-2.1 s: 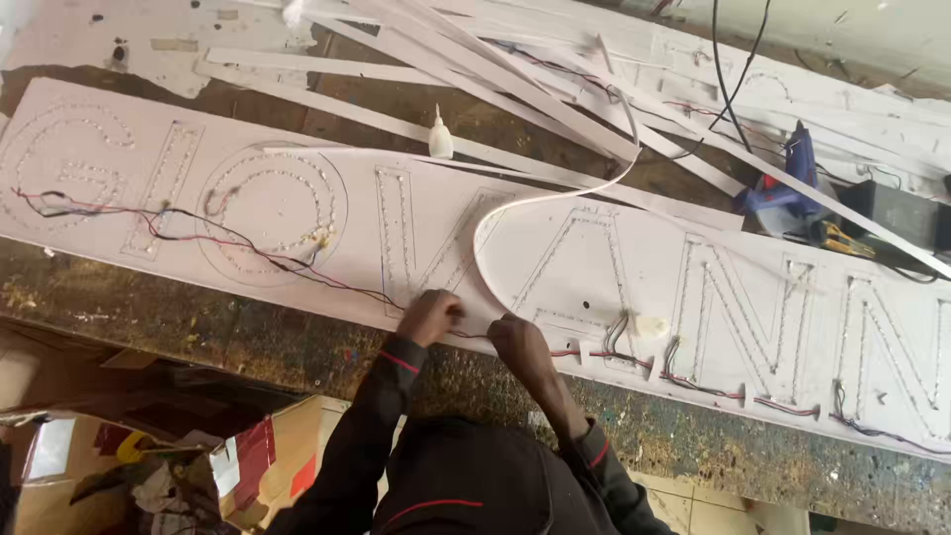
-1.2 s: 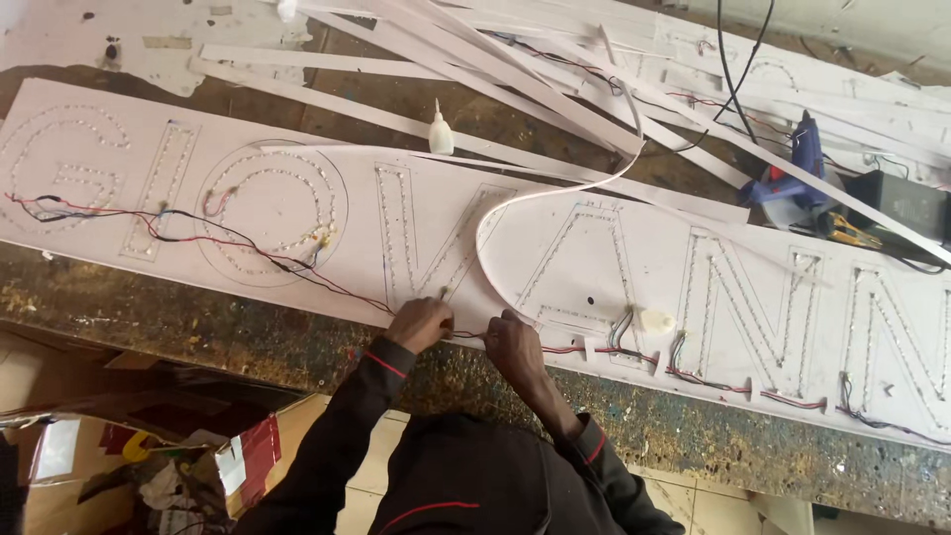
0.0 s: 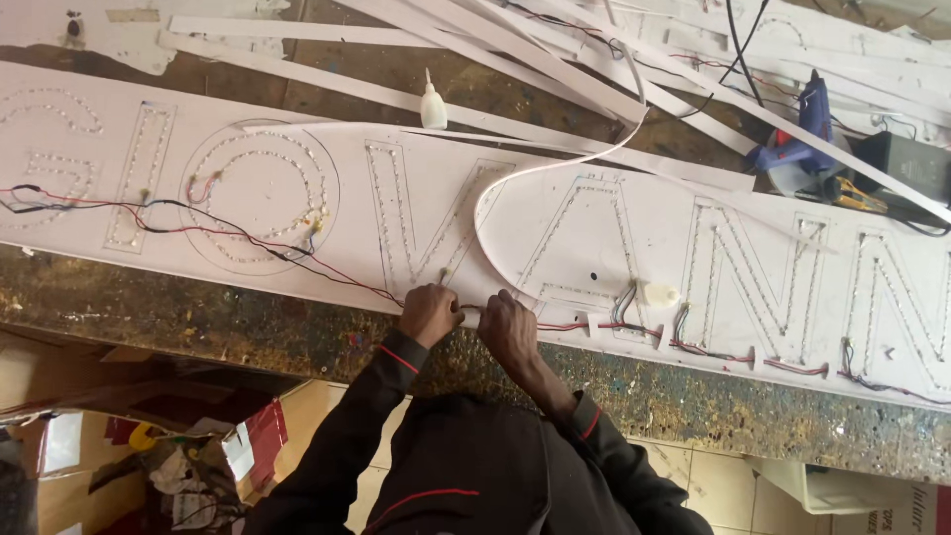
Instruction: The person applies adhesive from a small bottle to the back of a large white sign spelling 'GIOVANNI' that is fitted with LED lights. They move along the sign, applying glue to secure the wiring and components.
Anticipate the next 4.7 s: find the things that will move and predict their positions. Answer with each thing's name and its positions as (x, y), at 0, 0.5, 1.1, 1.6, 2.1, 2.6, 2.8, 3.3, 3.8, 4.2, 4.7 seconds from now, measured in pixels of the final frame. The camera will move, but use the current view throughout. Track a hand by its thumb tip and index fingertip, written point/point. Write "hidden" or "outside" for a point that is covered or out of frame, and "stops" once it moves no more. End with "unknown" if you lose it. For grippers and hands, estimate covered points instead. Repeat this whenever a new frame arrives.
small white glue bottle: (660, 296) (660, 296) (660, 296) (660, 296) (660, 296) (660, 296) (660, 296) (535, 296) (520, 297) (509, 301) (518, 304)
long curved white plastic strip: (550, 166) (549, 167) (531, 160) (531, 156) (528, 140) (520, 165) stops
red and black wires: (470, 309) (486, 314) (476, 323) (485, 329) (485, 329) (485, 329) (485, 329) (485, 329) (468, 321) stops
small white plastic tab: hidden hidden hidden hidden (515, 293) (493, 298) (485, 300) hidden hidden hidden hidden
left hand: (462, 307)/(447, 318) (469, 307)/(465, 307) (474, 311)/(468, 308) (506, 288)/(494, 284) (496, 270)/(499, 268) (489, 290)/(497, 285) (486, 289)/(498, 283) (457, 279)/(468, 270) (468, 312)/(456, 311) (464, 317)/(457, 315) (460, 321)/(456, 321)
right hand: (482, 313)/(490, 321) (514, 312)/(515, 311) (503, 297)/(501, 295) (513, 293)/(514, 287) (511, 294)/(516, 285) (533, 304)/(534, 290) (627, 312)/(655, 315) (518, 301)/(533, 290) (496, 301)/(508, 293) stops

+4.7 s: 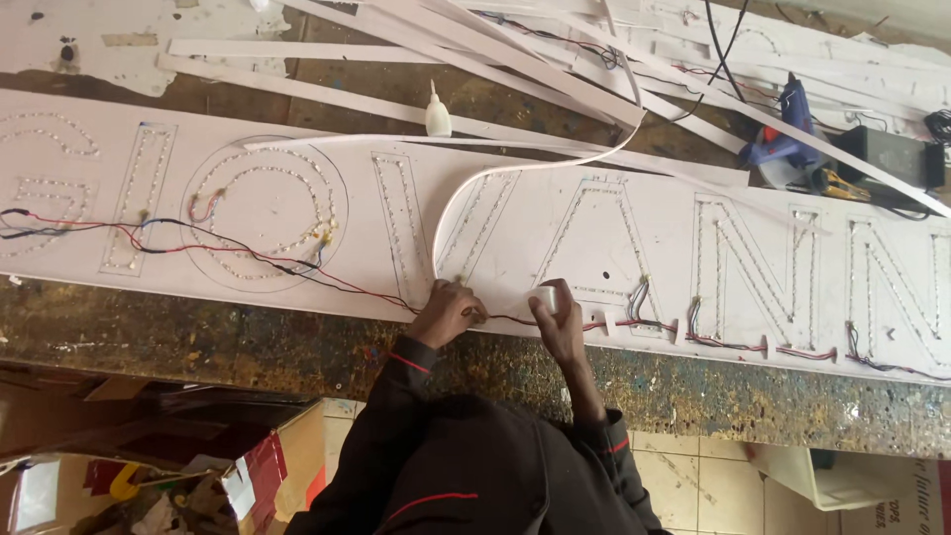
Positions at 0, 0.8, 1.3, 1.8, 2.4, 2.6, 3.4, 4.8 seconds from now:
small white glue bottle: (542, 300) (541, 303) (565, 253) stops
left hand: (486, 320)/(482, 320) (486, 313)/(481, 315) (486, 317)/(483, 313) (485, 299)/(492, 274) (499, 303)/(499, 279) (495, 308)/(493, 299) (489, 315)/(486, 313) (479, 318)/(475, 314)
right hand: (524, 300)/(531, 293) (525, 305)/(531, 296) (554, 260)/(573, 243) (544, 299)/(547, 279) (506, 309)/(509, 302) (521, 307)/(521, 300) (507, 313)/(508, 304) (506, 320)/(504, 311)

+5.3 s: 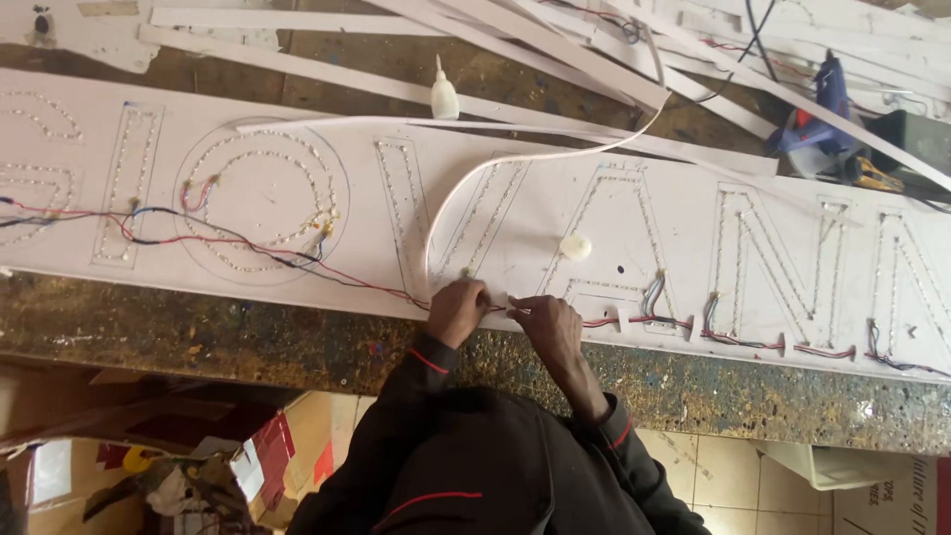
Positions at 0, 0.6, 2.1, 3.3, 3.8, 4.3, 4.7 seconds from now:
red and black wires: (496, 308) (498, 305) (450, 312) (433, 303) (436, 307) (439, 308) (463, 312)
left hand: (491, 304)/(486, 303) (485, 295)/(488, 295) (444, 305)/(433, 308) (411, 289)/(405, 293) (413, 296)/(416, 295) (415, 290)/(413, 300) (449, 300)/(439, 302)
right hand: (510, 317)/(510, 305) (509, 314)/(509, 305) (466, 313)/(465, 313) (454, 314)/(457, 312) (459, 316)/(462, 318) (469, 314)/(468, 317) (630, 323)/(626, 315)

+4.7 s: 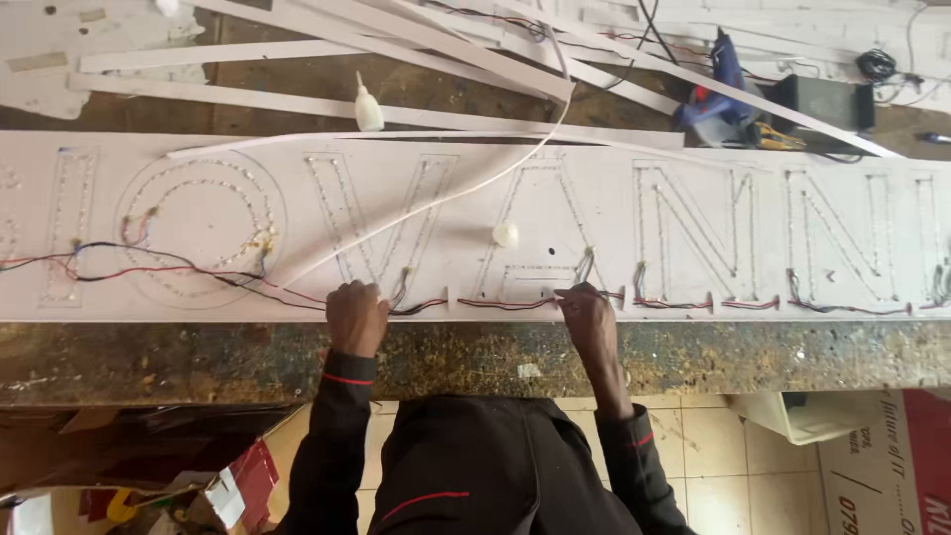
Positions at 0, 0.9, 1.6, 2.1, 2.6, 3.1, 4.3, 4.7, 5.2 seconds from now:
red and black wires: (401, 312) (369, 317) stops
left hand: (387, 302)/(378, 305) (545, 316)/(553, 295) (551, 312)/(551, 293) (546, 319)/(548, 296) (546, 314)/(550, 295) (550, 304)/(555, 293) (544, 299)/(548, 300) (554, 300)/(556, 294) (530, 302)/(532, 294)
right hand: (557, 301)/(553, 294) (559, 315)/(558, 323) (573, 315)/(561, 302) (572, 319)/(562, 305) (573, 315)/(564, 297) (641, 293)/(641, 290) (599, 299)/(597, 299) (563, 309)/(556, 303) (532, 312)/(532, 313)

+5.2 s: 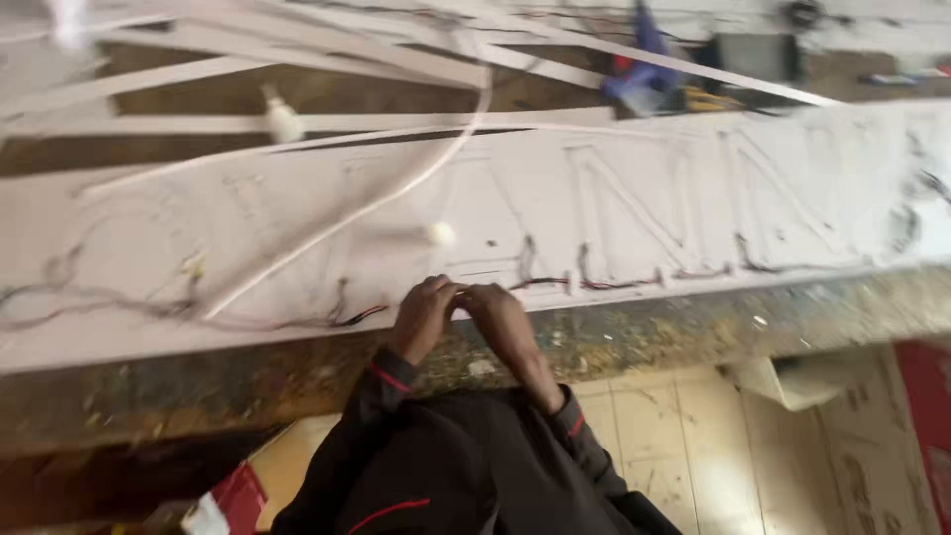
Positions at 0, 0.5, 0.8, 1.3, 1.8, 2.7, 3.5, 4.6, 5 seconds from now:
small white glue bottle: (440, 233) (440, 233) (440, 233) (440, 233) (440, 233) (440, 233) (409, 246) (216, 277) (216, 277)
long curved white plastic strip: (395, 193) (395, 193) (395, 193) (395, 193) (395, 193) (395, 193) (412, 197) (299, 202) (296, 228)
left hand: (464, 298)/(466, 289) (290, 324)/(310, 322) (199, 323)/(211, 324) (162, 311)/(170, 309) (210, 297)/(222, 311) (345, 284)/(336, 286) (345, 238)/(347, 232) (147, 294)/(155, 283) (168, 284)/(173, 281)
right hand: (470, 307)/(469, 308) (302, 333)/(291, 336) (244, 321)/(245, 320) (234, 309)/(239, 314) (241, 296)/(246, 313) (347, 282)/(339, 286) (377, 245)/(394, 243) (182, 285)/(175, 274) (182, 277)/(191, 272)

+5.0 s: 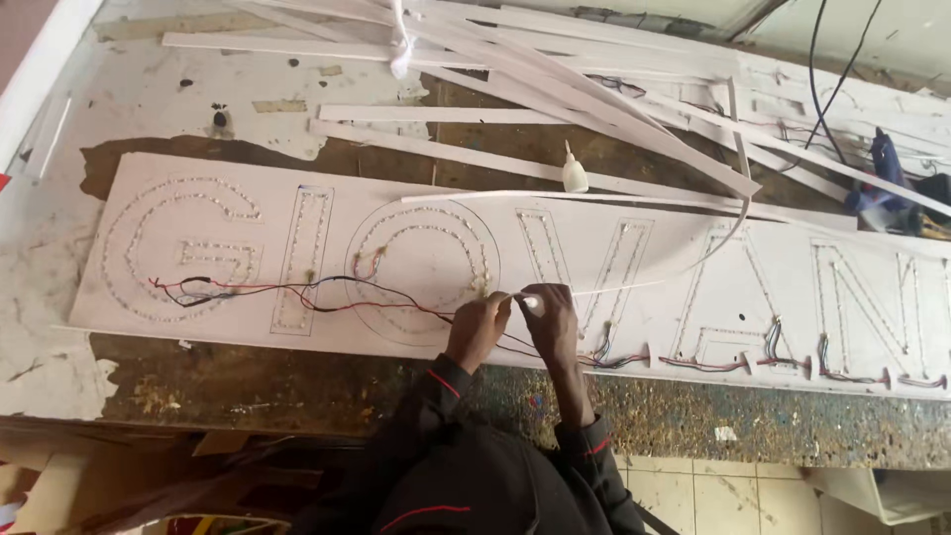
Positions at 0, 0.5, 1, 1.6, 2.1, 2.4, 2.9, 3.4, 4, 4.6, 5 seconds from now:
small white glue bottle: (532, 303) (534, 305) (533, 292) (505, 287) stops
long curved white plastic strip: (661, 279) (669, 268) (675, 274) (672, 285) (662, 260) stops
red and black wires: (523, 348) (523, 348) (523, 348) (523, 348) (523, 348) (523, 348) (532, 356) (520, 352) (527, 348) (519, 344) (575, 354)
small white plastic tab: hidden hidden (465, 291) (491, 313) (497, 314) (514, 322) (571, 333) (531, 340) (531, 338) (525, 331) hidden
left hand: (511, 304)/(508, 301) (485, 270)/(495, 278) (467, 292)/(466, 286) (491, 313)/(486, 308) (502, 317)/(499, 313) (513, 321)/(513, 318) (517, 343)/(507, 343) (520, 345)/(515, 345) (521, 344)/(517, 335) (525, 359)/(517, 337) (520, 358)/(516, 337)
right hand: (517, 299)/(525, 296) (518, 299)/(523, 296) (505, 289)/(526, 287) (550, 330)/(541, 320) (535, 289)/(531, 279) (511, 332)/(514, 311) (565, 335)/(572, 318) (526, 350)/(531, 333) (525, 349)/(528, 333) (527, 338)/(532, 324) (498, 300)/(514, 273)

